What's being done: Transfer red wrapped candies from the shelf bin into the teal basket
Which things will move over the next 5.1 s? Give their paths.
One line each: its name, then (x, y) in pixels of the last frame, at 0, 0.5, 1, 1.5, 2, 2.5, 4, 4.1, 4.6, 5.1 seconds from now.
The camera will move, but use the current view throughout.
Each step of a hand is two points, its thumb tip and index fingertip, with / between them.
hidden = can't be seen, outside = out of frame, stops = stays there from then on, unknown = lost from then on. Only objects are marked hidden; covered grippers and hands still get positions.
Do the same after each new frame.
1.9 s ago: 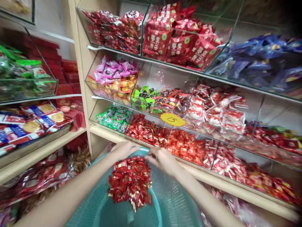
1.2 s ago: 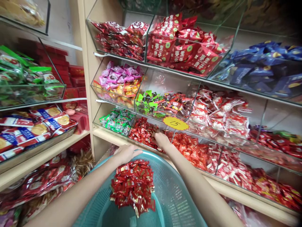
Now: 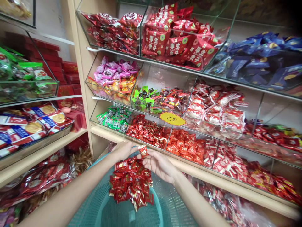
red wrapped candy: (143, 151) (144, 157) (135, 172) hidden hidden hidden hidden hidden hidden hidden
red wrapped candy: hidden hidden hidden hidden hidden hidden (142, 133) (145, 137) (135, 157) hidden
right hand: (147, 151)/(141, 153) (148, 154)/(145, 154) (132, 179)/(132, 172) (125, 185)/(125, 178) (126, 183)/(128, 178) (127, 180)/(130, 178) (140, 135)/(141, 134) (142, 138)/(143, 136) (141, 163)/(139, 156) (133, 179)/(130, 175)

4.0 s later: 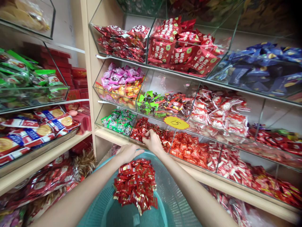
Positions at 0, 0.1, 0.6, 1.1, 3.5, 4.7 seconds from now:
red wrapped candy: (147, 136) (149, 140) (141, 160) hidden hidden hidden
right hand: (145, 138)/(146, 137) (147, 141)/(147, 139) (146, 166)/(144, 158) (139, 182)/(136, 178) (147, 132)/(147, 135) (155, 188)/(150, 186)

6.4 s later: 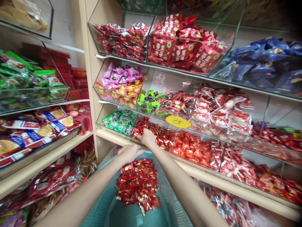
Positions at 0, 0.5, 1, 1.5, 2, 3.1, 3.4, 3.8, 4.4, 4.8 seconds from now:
red wrapped candy: hidden hidden (151, 142) (152, 174) (151, 180) hidden hidden hidden hidden hidden
right hand: (137, 135)/(143, 134) (140, 136)/(143, 137) (146, 141)/(151, 147) (150, 179)/(151, 176) (148, 184)/(149, 182) (150, 152)/(150, 155) (140, 137)/(139, 137) (139, 134)/(138, 136) (159, 136)/(159, 138) (161, 135)/(162, 138)

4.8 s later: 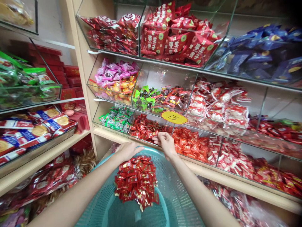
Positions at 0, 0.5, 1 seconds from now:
red wrapped candy: (155, 138) (154, 136) (146, 152)
right hand: (158, 132)/(159, 134) (158, 134)/(158, 130) (154, 149)/(154, 148)

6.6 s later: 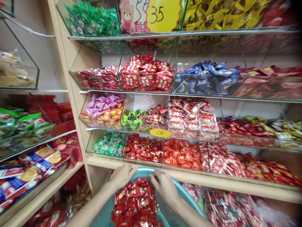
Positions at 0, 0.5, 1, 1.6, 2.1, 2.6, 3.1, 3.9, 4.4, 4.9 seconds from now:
teal plastic basket: (144, 209) (145, 214) (145, 219) (147, 225) (147, 226) (147, 226) (147, 224) (146, 226) outside outside
left hand: (138, 165)/(132, 176) (138, 168)/(130, 174) (138, 169)/(130, 174) (136, 170)/(128, 176) stops
right hand: (152, 173)/(153, 181) (151, 146)/(150, 145) (153, 146)/(153, 146) (155, 153)/(153, 150) (169, 207)/(161, 196) (169, 212)/(157, 197) (167, 214)/(158, 201) (155, 152)/(155, 153) (155, 149)/(154, 149) (157, 173)/(152, 161)

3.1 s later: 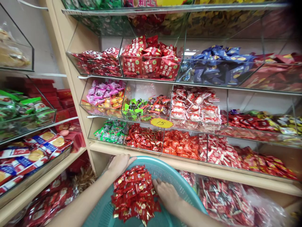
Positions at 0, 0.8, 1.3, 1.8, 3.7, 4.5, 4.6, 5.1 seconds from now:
right hand: (163, 196)/(155, 185) (154, 142)/(154, 143) (154, 139)/(153, 139) (155, 160)/(151, 149) (152, 145)/(151, 144) (152, 146)/(152, 143) (153, 146)/(152, 143) (155, 157)/(151, 150)

